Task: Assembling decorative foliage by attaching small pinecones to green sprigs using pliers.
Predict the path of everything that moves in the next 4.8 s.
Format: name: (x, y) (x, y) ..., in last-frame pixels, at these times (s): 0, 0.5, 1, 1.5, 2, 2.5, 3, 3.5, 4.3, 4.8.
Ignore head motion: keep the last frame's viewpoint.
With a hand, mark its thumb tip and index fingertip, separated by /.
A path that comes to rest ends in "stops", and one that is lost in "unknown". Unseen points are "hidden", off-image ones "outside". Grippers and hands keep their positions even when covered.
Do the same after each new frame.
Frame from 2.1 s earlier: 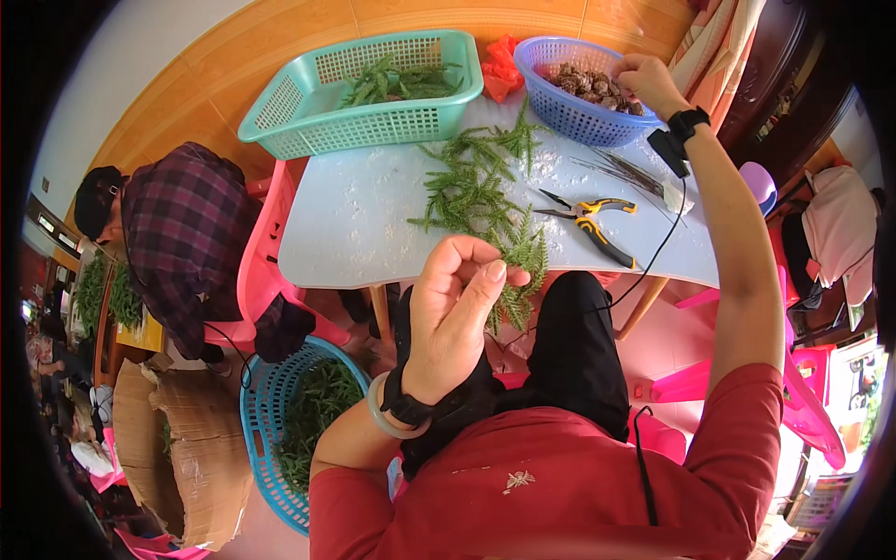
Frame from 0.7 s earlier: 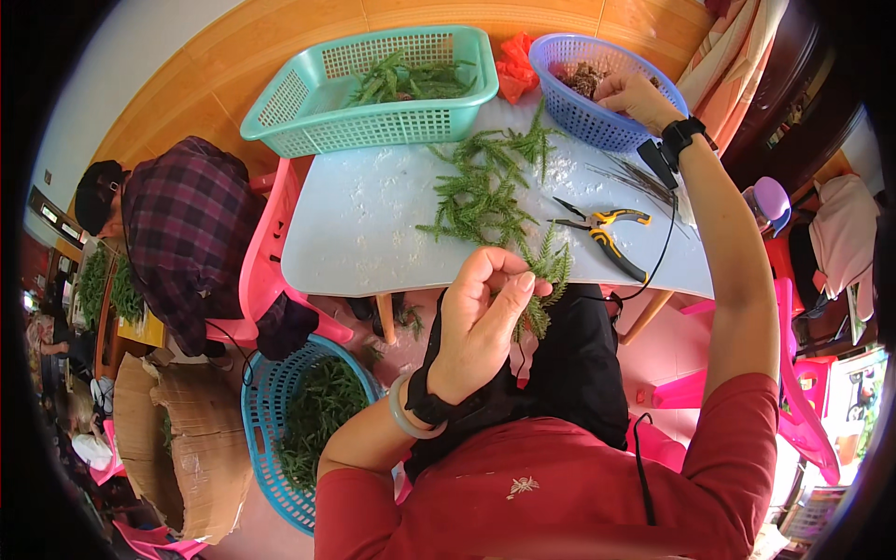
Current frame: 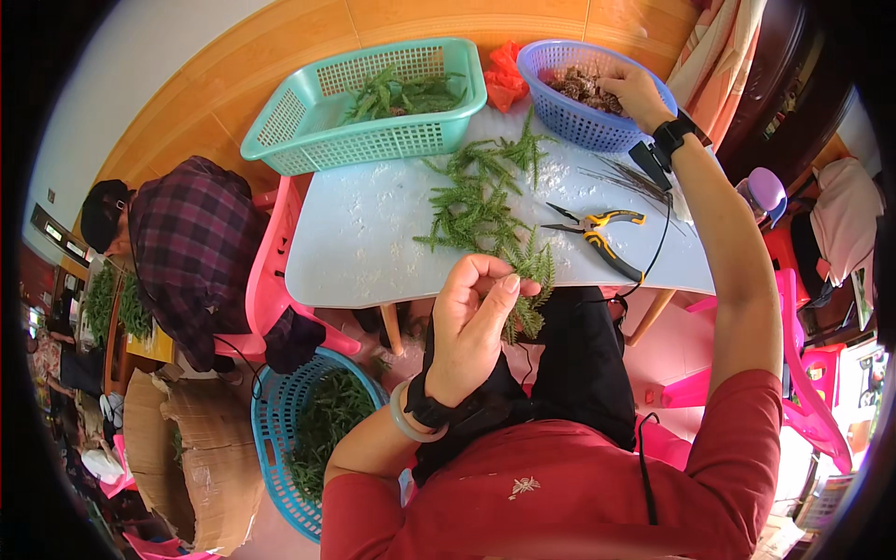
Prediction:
green fir sprig: (528, 288) (489, 281) (521, 300) (528, 308) (525, 297) (538, 296) (547, 313) (546, 312) (541, 304) (541, 304)
left hand: (512, 280)/(513, 277) (468, 285)/(466, 271) (496, 326)/(496, 280) (519, 338)/(490, 283) (523, 337)/(510, 278) (521, 313)/(524, 280) (527, 311)/(524, 298) (526, 317)/(519, 305) (534, 325)/(520, 310) (522, 312)/(518, 306)
right hand: (597, 77)/(598, 83) (603, 197)/(602, 196) (559, 354)/(562, 342) (555, 332)/(561, 320) (561, 318)/(562, 314) (564, 314)/(563, 310) (571, 330)/(572, 325) (563, 350)/(567, 345) (556, 332)/(556, 329) (553, 332)/(555, 328)

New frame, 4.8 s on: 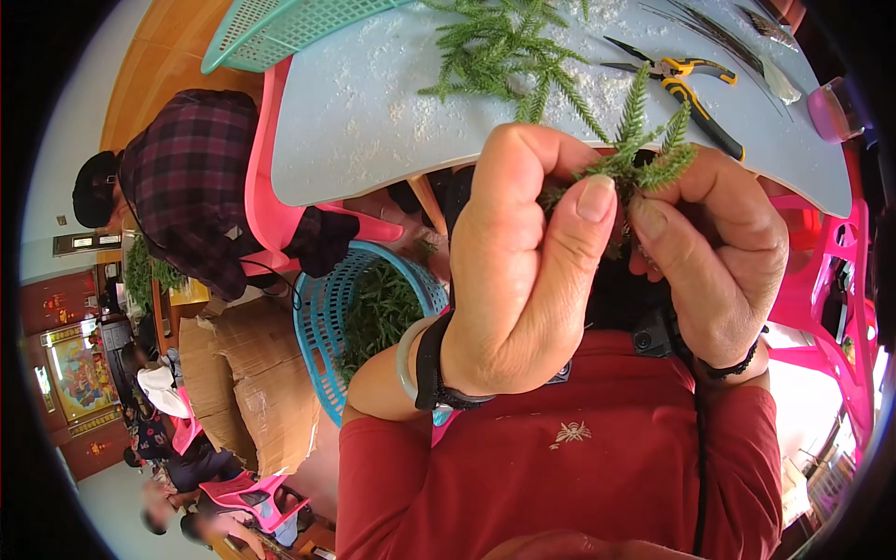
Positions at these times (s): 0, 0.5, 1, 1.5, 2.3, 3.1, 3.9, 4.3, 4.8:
green fir sprig: (630, 162) (643, 157) (653, 149) (638, 134) (646, 136) (647, 133) (638, 139) stops
small wired pinecone: hidden (652, 221) (655, 216) (647, 197) hidden hidden hidden hidden (641, 203)
left hand: (599, 175)/(591, 164) (618, 195)/(611, 177) (620, 198)/(619, 183) (607, 161)/(603, 152) (611, 195)/(616, 165) (634, 204)/(623, 174) (627, 202)/(618, 167) (624, 205)/(621, 174) (608, 184)/(595, 162)
right hand: (647, 214)/(650, 206) (647, 241)/(665, 171) (642, 256)/(716, 94) (639, 227)/(657, 172) (652, 203)/(669, 177) (649, 234)/(679, 119) (634, 262)/(654, 128) (636, 226)/(660, 134) (638, 242)/(656, 116)

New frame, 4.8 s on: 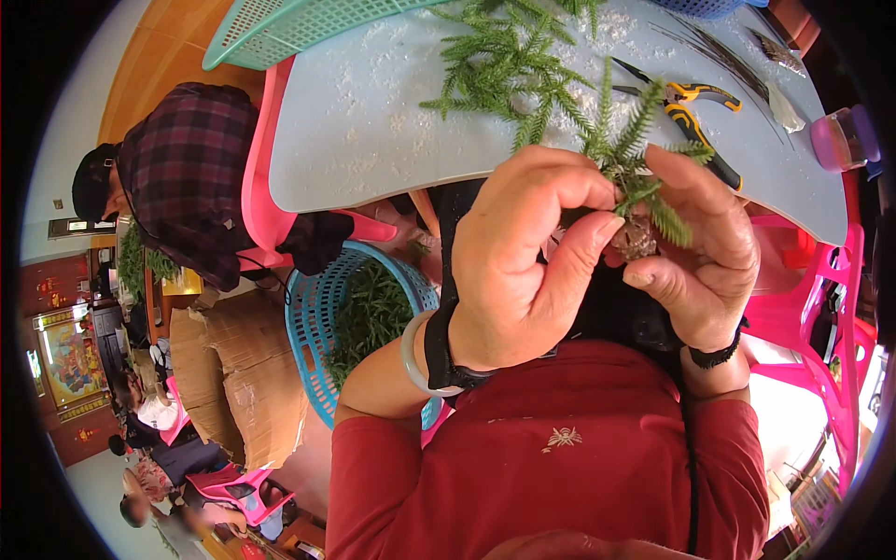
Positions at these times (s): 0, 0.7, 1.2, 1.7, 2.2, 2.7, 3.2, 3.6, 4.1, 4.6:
green fir sprig: (630, 171) (614, 178) (607, 182) (610, 189) (573, 162) (561, 151) (561, 149) (584, 298) (592, 192) (568, 254)
small wired pinecone: (633, 238) (621, 235) (613, 230) (588, 237) hidden hidden hidden (544, 285) (553, 222) hidden
yellow and black needle-nose pliers: (679, 99) (679, 99) (679, 99) (679, 99) (684, 99) (676, 220) (681, 232) (680, 219) (694, 194) (700, 209)
left hand: (602, 217)/(591, 195) (596, 211)/(590, 191) (589, 192)/(581, 185) (584, 200)/(576, 188) (554, 188)/(562, 181) (539, 176)/(546, 170) (545, 178)/(544, 171) (564, 206)/(575, 176) (586, 208)/(564, 148) (507, 168)/(559, 148)
right hand: (628, 275)/(657, 150) (596, 255)/(634, 163) (582, 245)/(621, 175) (676, 154)/(705, 85) (703, 127)/(699, 81) (681, 276)/(685, 170) (687, 284)/(690, 185) (703, 275)/(678, 187) (703, 250)/(687, 169) (714, 265)/(689, 177)

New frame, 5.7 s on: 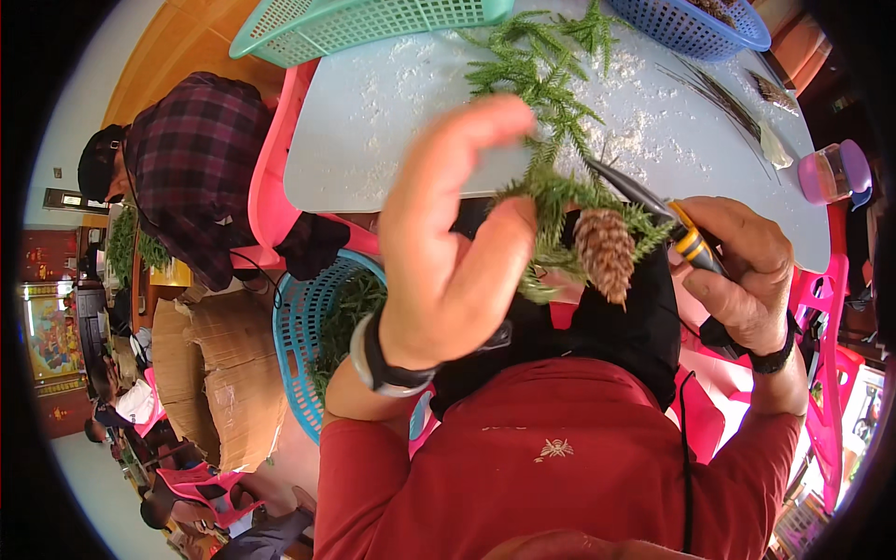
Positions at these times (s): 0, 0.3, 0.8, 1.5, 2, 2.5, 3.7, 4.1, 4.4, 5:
green fir sprig: (560, 224) (616, 237) (611, 257) (603, 236) (572, 327) (593, 230) (550, 221) (548, 181) (586, 196) (596, 239)
small wired pinecone: (603, 252) (584, 260) (563, 250) (599, 288) (596, 234) (583, 215) (594, 254) (587, 235) (581, 235) (597, 270)
yellow and black needle-nose pliers: (685, 238) (676, 251) (680, 259) (668, 272) (688, 282) (674, 248) (673, 235) (680, 229) (667, 230) (682, 239)
left hand: (505, 205)/(509, 124) (580, 240)/(574, 173) (581, 269)/(591, 207) (554, 215)/(577, 203) (563, 304)/(633, 272) (627, 264)/(595, 181) (568, 242)/(568, 190) (534, 198)/(531, 128) (559, 210)/(569, 180) (586, 215)/(596, 216)
right hand: (689, 287)/(686, 210) (682, 298)/(685, 217) (683, 316)/(689, 230) (685, 328)/(671, 253) (703, 344)/(674, 257) (690, 300)/(674, 228) (687, 277)/(673, 219) (693, 276)/(678, 218) (674, 273)/(668, 212) (688, 281)/(679, 213)

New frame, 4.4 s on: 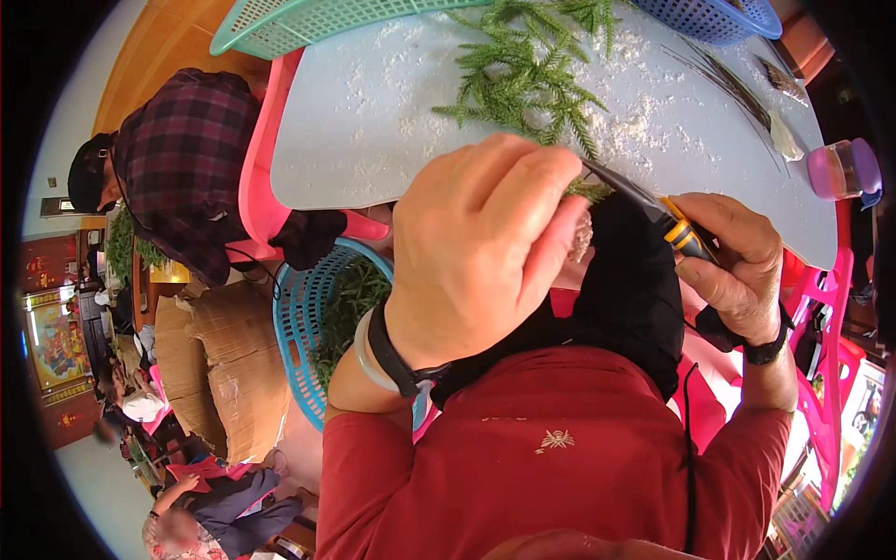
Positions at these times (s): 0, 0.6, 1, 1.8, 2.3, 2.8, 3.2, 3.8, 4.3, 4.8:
green fir sprig: (585, 192) (596, 239) (601, 233) (606, 237) (604, 233) (599, 225) (598, 216) (602, 208) (581, 210) (553, 227)
small wired pinecone: (580, 235) (596, 274) (599, 276) (603, 278) (598, 275) (598, 264) (590, 259) (587, 262) (615, 246) (599, 276)
yellow and black needle-nose pliers: (673, 227) (689, 237) (710, 222) (730, 243) (710, 225) (698, 224) (698, 216) (692, 213) (688, 219) (675, 231)
left hand: (556, 207)/(567, 175) (585, 213)/(596, 213) (576, 210)/(581, 212) (571, 216)/(574, 218) (570, 214)/(570, 214) (570, 209)/(574, 207) (573, 204)/(580, 196) (570, 202)/(574, 195) (597, 198)/(600, 173) (586, 221)/(592, 168)
right hand: (679, 274)/(675, 207) (694, 283)/(687, 209) (709, 260)/(737, 196) (754, 238)/(759, 230) (740, 240)/(749, 216) (732, 237)/(737, 214) (735, 231)/(738, 206) (731, 240)/(730, 207) (708, 260)/(725, 203) (690, 280)/(712, 211)

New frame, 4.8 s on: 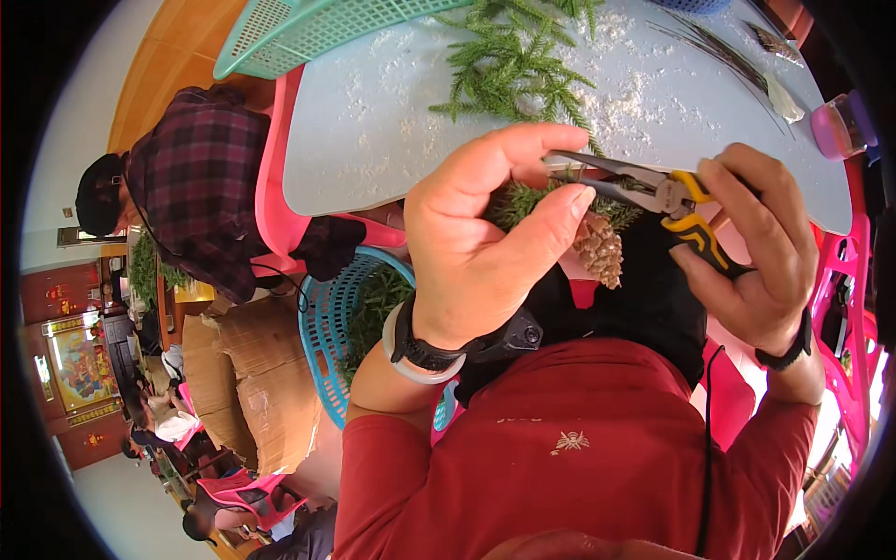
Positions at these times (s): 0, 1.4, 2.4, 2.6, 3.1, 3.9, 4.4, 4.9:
green fir sprig: (546, 204) (542, 217) (555, 211) (543, 211) (585, 260) (583, 278) (576, 243) outside
small wired pinecone: (598, 249) (596, 228) (597, 224) (593, 222) (562, 297) (554, 308) (556, 260) outside
yellow and black needle-nose pliers: (676, 200) (678, 222) (668, 227) (666, 226) (698, 217) (671, 235) (667, 211) (674, 123)
left hand: (578, 196)/(577, 142) (565, 203)/(543, 195) (569, 194)/(561, 198) (561, 193)/(551, 186) (532, 208)/(549, 199) (543, 239)/(563, 213) (550, 203)/(559, 192) outside
right hand: (700, 251)/(710, 173) (695, 280)/(705, 185) (676, 274)/(690, 197) (678, 282)/(681, 199) (714, 286)/(697, 181) (686, 295)/(667, 204) (684, 261)/(673, 187) (691, 156)/(689, 105)

